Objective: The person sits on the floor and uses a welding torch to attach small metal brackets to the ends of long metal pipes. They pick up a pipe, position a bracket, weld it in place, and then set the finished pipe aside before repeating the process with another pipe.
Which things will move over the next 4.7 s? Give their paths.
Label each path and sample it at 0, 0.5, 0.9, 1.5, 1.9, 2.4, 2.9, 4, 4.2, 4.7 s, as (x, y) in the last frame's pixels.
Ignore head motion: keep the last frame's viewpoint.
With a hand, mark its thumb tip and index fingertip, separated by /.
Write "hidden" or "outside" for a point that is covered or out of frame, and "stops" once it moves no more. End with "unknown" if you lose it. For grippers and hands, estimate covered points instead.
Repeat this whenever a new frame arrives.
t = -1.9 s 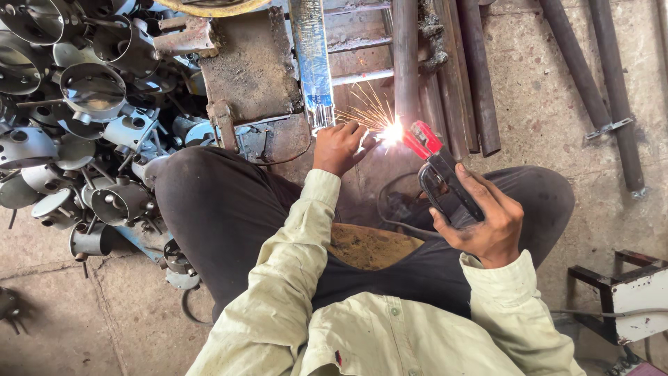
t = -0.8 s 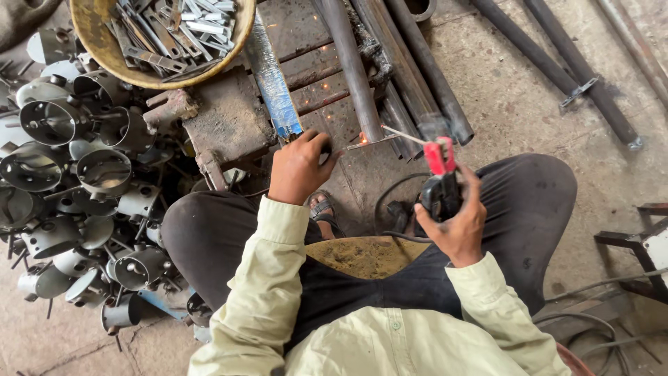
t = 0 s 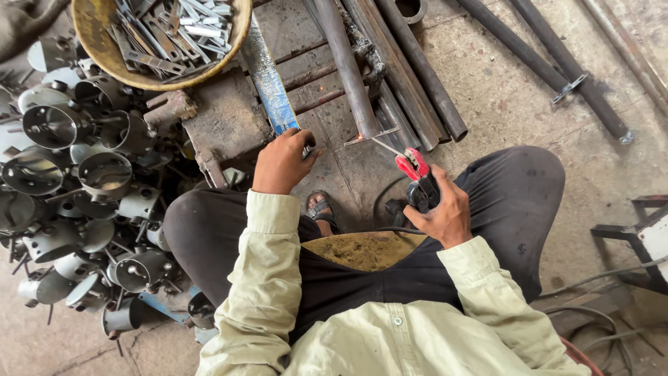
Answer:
red and black welding electrode holder: (421, 182) (414, 179) (423, 177) (414, 175) (413, 172) (425, 168) (425, 161) (413, 175) stops
left hand: (320, 152)/(309, 143) (319, 155)/(309, 144) (317, 151)/(309, 142) (319, 153)/(309, 140) (313, 155)/(305, 145) (318, 153)/(307, 142) (329, 185)/(321, 172) (303, 123)/(292, 105) (296, 127)/(287, 110) (297, 124)/(289, 105)
right hand: (408, 203)/(429, 163) (405, 203)/(425, 161) (406, 197)/(426, 160) (403, 197)/(422, 158) (402, 196)/(420, 160) (409, 193)/(431, 156) (404, 187)/(438, 153) (398, 193)/(423, 166) stops

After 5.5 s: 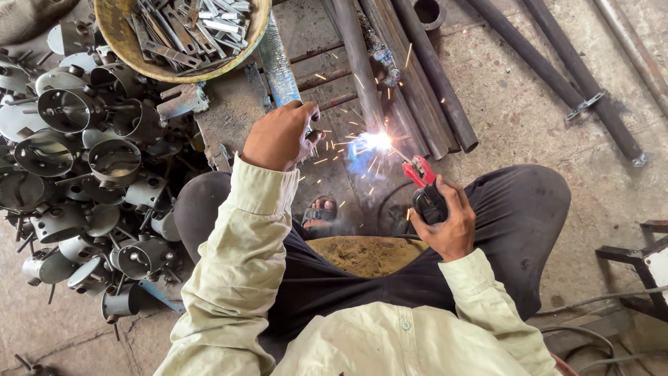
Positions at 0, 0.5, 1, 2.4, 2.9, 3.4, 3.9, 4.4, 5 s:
red and black welding electrode holder: (427, 190) (430, 188) (423, 188) (425, 185) (432, 183) (425, 183) (433, 180) (428, 181) (452, 170)
right hand: (414, 208)/(437, 180) (417, 204)/(442, 180) (413, 206)/(434, 177) (413, 204)/(436, 178) (418, 200)/(442, 175) (414, 203)/(435, 176) (418, 198)/(443, 174) (414, 199)/(437, 173) (437, 188)/(464, 168)

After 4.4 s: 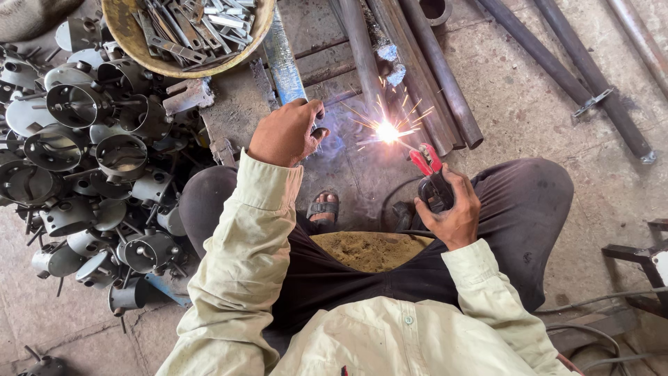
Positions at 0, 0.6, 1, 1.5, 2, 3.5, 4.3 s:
red and black welding electrode holder: (433, 178) (457, 167) (574, 194) hidden hidden hidden (538, 248)
long dark metal pipe: (360, 42) (360, 42) (360, 42) (360, 42) outside (532, 48) (483, 38)
small flat metal bracket: (383, 138) (383, 138) (383, 138) (383, 138) (367, 139) (661, 246) outside
left hand: (326, 134)/(316, 115) (324, 134)/(315, 116) (319, 132)/(311, 110) (322, 134)/(312, 115) (318, 130)/(305, 113) (428, 13)/(421, 28) outside
right hand: (420, 196)/(443, 170) (443, 185)/(470, 165) (592, 201)/(583, 186) (565, 105)/(575, 97) (337, 42)/outside (553, 144)/(579, 107) (579, 145)/(603, 119)

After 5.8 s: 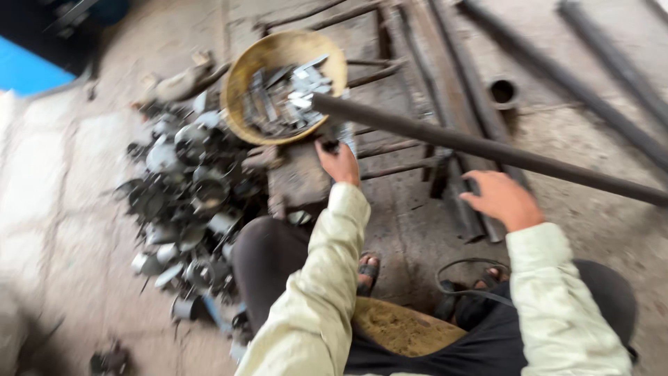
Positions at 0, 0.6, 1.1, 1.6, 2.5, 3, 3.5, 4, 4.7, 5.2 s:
red and black welding electrode holder: hidden hidden hidden hidden hidden (599, 331) (652, 244) (452, 202) (454, 200) (461, 198)
small flat metal bracket: hidden hidden hidden hidden (306, 109) (341, 111) (332, 114) (336, 114) (321, 110) (331, 110)
left hand: (339, 138)/(331, 134) (300, 117)/(299, 113) (311, 114)/(296, 116) (284, 114)/(277, 116) (301, 111)/(298, 102) (329, 124)/(321, 121) (319, 127)/(323, 129) (323, 131)/(325, 135) (329, 133)/(332, 133) (331, 128)/(332, 132)
right hand: (464, 197)/(467, 176) (466, 198)/(470, 177) (460, 197)/(463, 178) (457, 196)/(461, 177) (613, 308)/(599, 336) (609, 307)/(574, 297) (663, 237)/(651, 228) (445, 227)/(474, 196) (445, 225)/(478, 195) (437, 222)/(473, 196)

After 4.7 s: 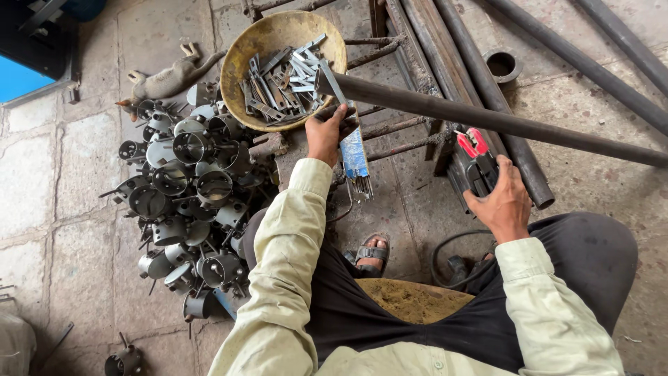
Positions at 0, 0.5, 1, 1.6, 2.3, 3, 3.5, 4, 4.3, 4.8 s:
red and black welding electrode holder: (478, 162) (486, 157) (454, 128) (417, 136) (408, 131) (407, 132) (405, 130) (408, 130) (402, 132) (410, 131)
small flat metal bracket: (333, 84) (343, 82) (356, 85) (349, 83) stops
right hand: (468, 191)/(501, 156) (461, 187)/(497, 157) (424, 152)/(449, 127) (394, 162)/(427, 125) (386, 159)/(418, 125) (385, 160)/(416, 123) (385, 158)/(414, 123) (384, 157)/(417, 124) (381, 160)/(412, 125) (386, 156)/(421, 125)

